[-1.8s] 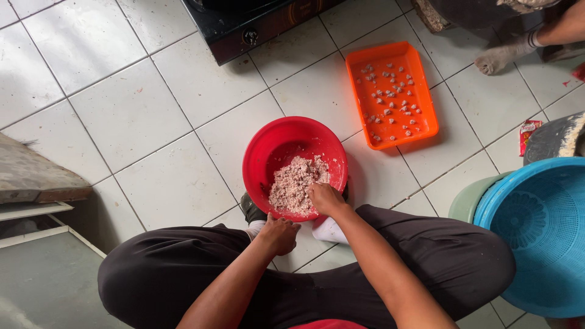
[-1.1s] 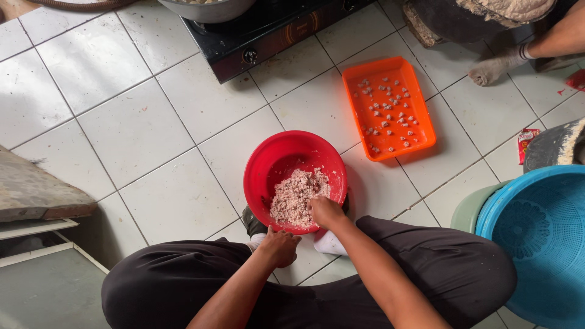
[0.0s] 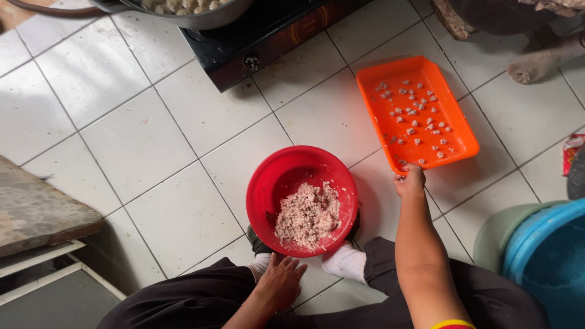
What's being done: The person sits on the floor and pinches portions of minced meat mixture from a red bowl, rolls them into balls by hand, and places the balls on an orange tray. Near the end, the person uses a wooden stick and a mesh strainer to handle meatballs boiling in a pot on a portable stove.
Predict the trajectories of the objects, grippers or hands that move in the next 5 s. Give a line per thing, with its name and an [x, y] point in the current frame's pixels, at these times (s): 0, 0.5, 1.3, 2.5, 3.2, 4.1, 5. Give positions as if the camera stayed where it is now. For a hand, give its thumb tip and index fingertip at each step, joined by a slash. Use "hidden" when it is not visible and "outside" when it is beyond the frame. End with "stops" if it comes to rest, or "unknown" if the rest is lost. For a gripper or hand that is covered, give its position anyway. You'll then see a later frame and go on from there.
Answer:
red plastic bowl of minced meat: [302, 201] [302, 201] [302, 201] [302, 201] [302, 201] [299, 201] [256, 201]
orange plastic tray: [416, 114] [354, 105] [284, 164] [395, 189] [350, 167] stops
small minced meat ball: hidden hidden hidden [524, 195] [396, 200] hidden [352, 202]
left hand: [298, 289]/[304, 265] [306, 207]/[297, 178] [269, 210]/[273, 195] [396, 200]/[384, 195] [371, 240]/[369, 218] [247, 202]/[240, 194] [339, 226]/[336, 201]
right hand: [407, 159]/[405, 156] [362, 189]/[357, 172] [329, 209]/[326, 189] [524, 196]/[514, 187] [402, 196]/[394, 193] [365, 202]/[365, 199] [369, 182]/[359, 183]

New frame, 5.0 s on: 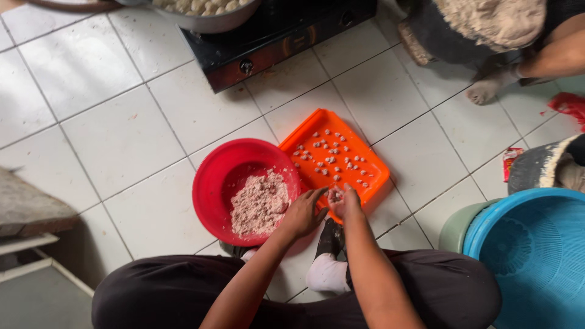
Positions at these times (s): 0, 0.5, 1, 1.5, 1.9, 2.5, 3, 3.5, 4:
small minced meat ball: [335, 195] [410, 129] hidden hidden hidden hidden hidden hidden hidden
small minced meat ball: hidden hidden hidden hidden [340, 193] [344, 202] [439, 118] hidden hidden
left hand: [327, 209]/[325, 187] [318, 206]/[316, 185] [292, 200]/[289, 185] [294, 202]/[291, 188] [301, 205]/[297, 193] [304, 206]/[300, 195] [316, 200]/[315, 185] [320, 214]/[315, 199] [323, 210]/[318, 199]
right hand: [350, 177]/[341, 178] [426, 113]/[413, 113] [334, 205]/[336, 200] [331, 204]/[334, 201] [343, 184]/[340, 182] [358, 188]/[351, 192] [453, 100]/[443, 95] [325, 201]/[329, 186] [336, 179]/[332, 182]

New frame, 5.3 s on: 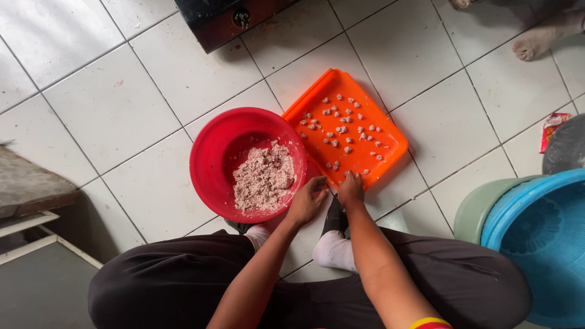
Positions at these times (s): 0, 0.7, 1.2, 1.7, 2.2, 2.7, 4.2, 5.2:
small minced meat ball: hidden [346, 173] [490, 66] hidden hidden hidden hidden hidden
small minced meat ball: hidden hidden hidden hidden hidden hidden [336, 169] [521, 56]
left hand: [328, 191]/[324, 177] [344, 180]/[341, 165] [414, 163]/[413, 139] [337, 193]/[330, 181] [334, 199]/[327, 188] [336, 198]/[329, 187] [322, 192]/[320, 183] [326, 186]/[326, 177]
right hand: [338, 179]/[345, 170] [353, 155]/[347, 154] [524, 36]/[505, 34] [336, 180]/[340, 173] [335, 187]/[342, 188] [336, 174]/[335, 181] [337, 175]/[336, 159] [547, 29]/[534, 26]

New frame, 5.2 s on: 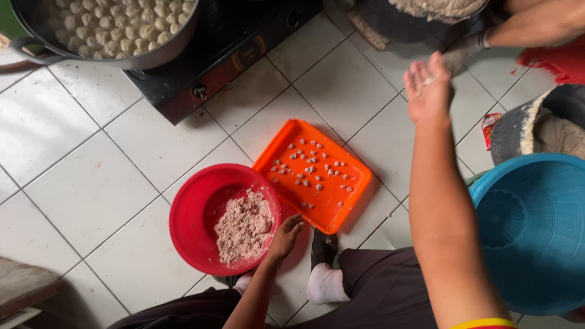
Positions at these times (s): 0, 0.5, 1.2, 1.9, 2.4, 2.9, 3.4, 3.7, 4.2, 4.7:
left hand: [303, 222]/[303, 213] [299, 230]/[297, 222] [302, 233]/[301, 225] [300, 232]/[299, 223] [299, 238]/[297, 230] [302, 236]/[300, 228] [301, 234]/[299, 226] [303, 240]/[301, 232] [301, 238]/[299, 230] [311, 220]/[311, 209]
right hand: [436, 60]/[429, 58] [319, 204]/[324, 192] [330, 182]/[326, 181] [330, 167]/[327, 165] [306, 211]/[306, 203] [345, 151]/[341, 152] [371, 122]/[368, 120] [341, 202]/[343, 191] [328, 210]/[332, 196] [327, 176]/[322, 176]

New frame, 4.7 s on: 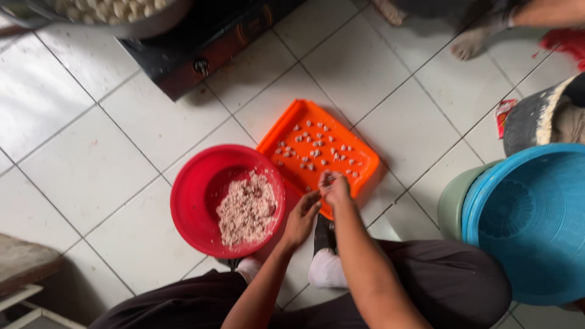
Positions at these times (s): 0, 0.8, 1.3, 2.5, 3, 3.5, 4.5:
left hand: [318, 204]/[317, 193] [317, 217]/[315, 208] [324, 225]/[320, 216] [319, 214]/[310, 206] [310, 223]/[304, 217] [314, 223]/[311, 218] [313, 218]/[312, 213]
right hand: [335, 159]/[329, 159] [317, 189]/[324, 169] [319, 177]/[322, 169] [321, 176]/[322, 174] [310, 193]/[306, 187] [337, 166]/[333, 164] [308, 192]/[314, 175]

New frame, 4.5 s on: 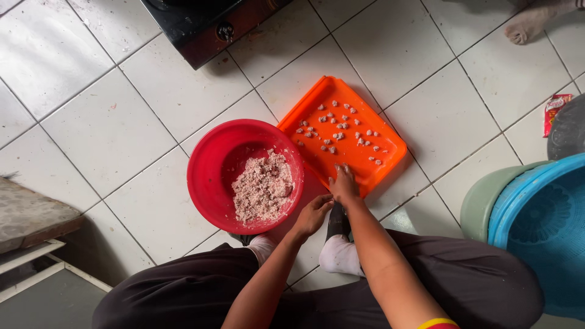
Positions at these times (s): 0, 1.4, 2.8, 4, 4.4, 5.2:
left hand: [331, 203]/[330, 197] [327, 209]/[327, 203] [330, 205]/[328, 196] [327, 212]/[326, 204] [323, 212]/[321, 206] [326, 202]/[326, 193]
right hand: [328, 175]/[335, 158] [430, 98]/[417, 94] [340, 156]/[335, 158] [340, 170]/[346, 157] [334, 150]/[340, 136] [541, 32]/[526, 28]

